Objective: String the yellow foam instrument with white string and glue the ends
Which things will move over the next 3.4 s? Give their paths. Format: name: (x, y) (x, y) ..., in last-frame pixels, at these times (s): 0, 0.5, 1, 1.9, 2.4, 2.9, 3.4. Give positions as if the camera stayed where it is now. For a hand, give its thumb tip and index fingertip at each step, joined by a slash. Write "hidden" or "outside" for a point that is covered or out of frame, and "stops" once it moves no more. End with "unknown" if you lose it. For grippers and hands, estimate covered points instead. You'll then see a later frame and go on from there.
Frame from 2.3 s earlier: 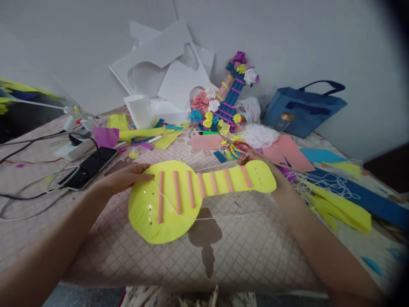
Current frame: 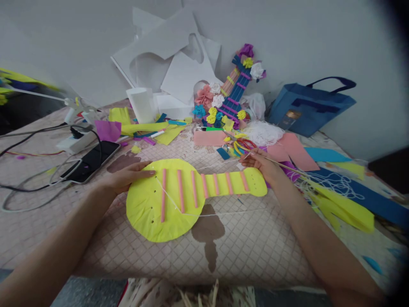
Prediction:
yellow foam guitar with pink frets: (189, 191) (190, 189) (190, 176) (185, 167) (186, 171) (186, 169) (186, 162)
length of white string: (206, 216) (206, 214) (209, 196) (216, 160) (222, 153) (222, 154) (222, 164)
wooden skewer: (275, 161) (278, 163) (286, 168) (309, 181) (316, 169) (312, 167) (344, 167)
left hand: (158, 174)/(163, 167) (158, 172)/(163, 166) (156, 168)/(161, 163) (154, 164)/(158, 158) (155, 165)/(160, 159) (156, 164)/(159, 159) (153, 160)/(154, 156)

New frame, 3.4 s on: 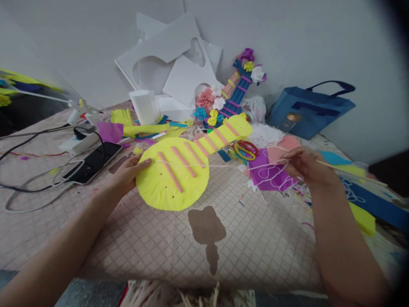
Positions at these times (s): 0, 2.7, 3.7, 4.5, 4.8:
yellow foam guitar with pink frets: (188, 164) (233, 196) (196, 173) (190, 169) (188, 163)
length of white string: (224, 166) hidden (223, 180) (219, 171) (218, 168)
wooden skewer: (345, 171) hidden (319, 147) (276, 158) (265, 160)
left hand: (155, 162)/(156, 158) (187, 176)/(192, 171) (160, 160)/(165, 154) (157, 158)/(162, 153) (155, 156)/(160, 150)

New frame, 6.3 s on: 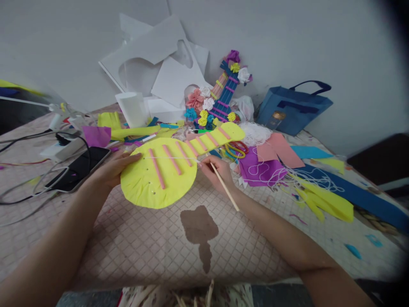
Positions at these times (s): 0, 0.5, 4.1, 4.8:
yellow foam guitar with pink frets: (178, 161) (173, 152) (190, 174) (185, 167)
length of white string: (197, 160) (202, 148) hidden hidden
wooden skewer: (224, 186) (252, 154) hidden hidden
left hand: (146, 157)/(151, 153) (138, 154)/(144, 152) (153, 163)/(158, 156) (150, 161)/(154, 155)
right hand: (201, 165)/(204, 170) (237, 141)/(235, 149) unknown

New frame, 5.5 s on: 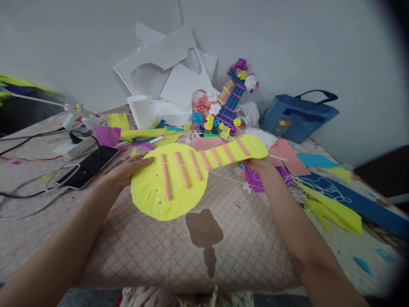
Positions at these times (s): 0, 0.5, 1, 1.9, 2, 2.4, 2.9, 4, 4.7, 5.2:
yellow foam guitar with pink frets: (190, 169) (187, 165) (184, 162) (183, 162) (183, 163) (182, 160) (181, 160) (174, 167) stops
wooden skewer: hidden (273, 156) (261, 157) (260, 157) (260, 157) (265, 155) hidden (287, 148) (304, 146) (283, 150)
left hand: (157, 162)/(162, 157) (155, 161)/(159, 156) (151, 159)/(156, 153) (150, 158)/(154, 152) (151, 159)/(155, 152) (150, 159)/(153, 154) (149, 159)/(154, 153) (150, 161)/(151, 160) (152, 163)/(147, 160) (152, 162)/(147, 160)

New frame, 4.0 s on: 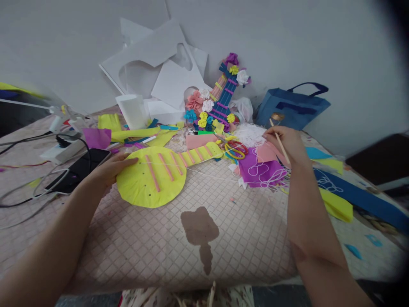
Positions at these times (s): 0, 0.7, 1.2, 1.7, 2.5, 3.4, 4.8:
length of white string: (208, 170) (203, 170) (203, 170) (202, 170) (224, 146) (212, 141) (206, 152)
wooden skewer: (279, 142) (296, 139) (276, 144) (268, 149) (257, 152) (245, 158) (237, 160)
right hand: (265, 137)/(265, 138) (278, 134)/(278, 135) (260, 138)/(261, 140) (249, 141)/(251, 145) (235, 142)/(238, 148) (238, 146)/(233, 146) (205, 163)/(202, 156)

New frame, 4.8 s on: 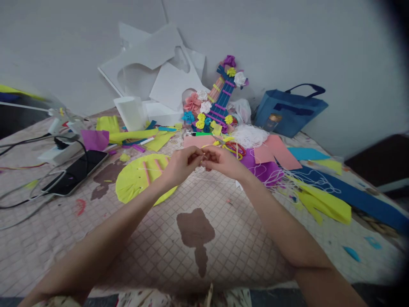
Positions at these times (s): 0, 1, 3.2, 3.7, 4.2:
yellow foam guitar with pink frets: (155, 171) (164, 169) (161, 159) stops
length of white string: (202, 153) (217, 143) (214, 147) (214, 148) (216, 151)
left hand: (201, 158)/(202, 161) (136, 166)/(131, 163) (128, 161)/(134, 160) (128, 158)/(133, 159) (131, 160)/(132, 158)
right hand: (201, 165)/(198, 157) (227, 144)/(228, 147) (294, 123)/(293, 123) (275, 124)/(276, 125) (286, 122)/(285, 123)

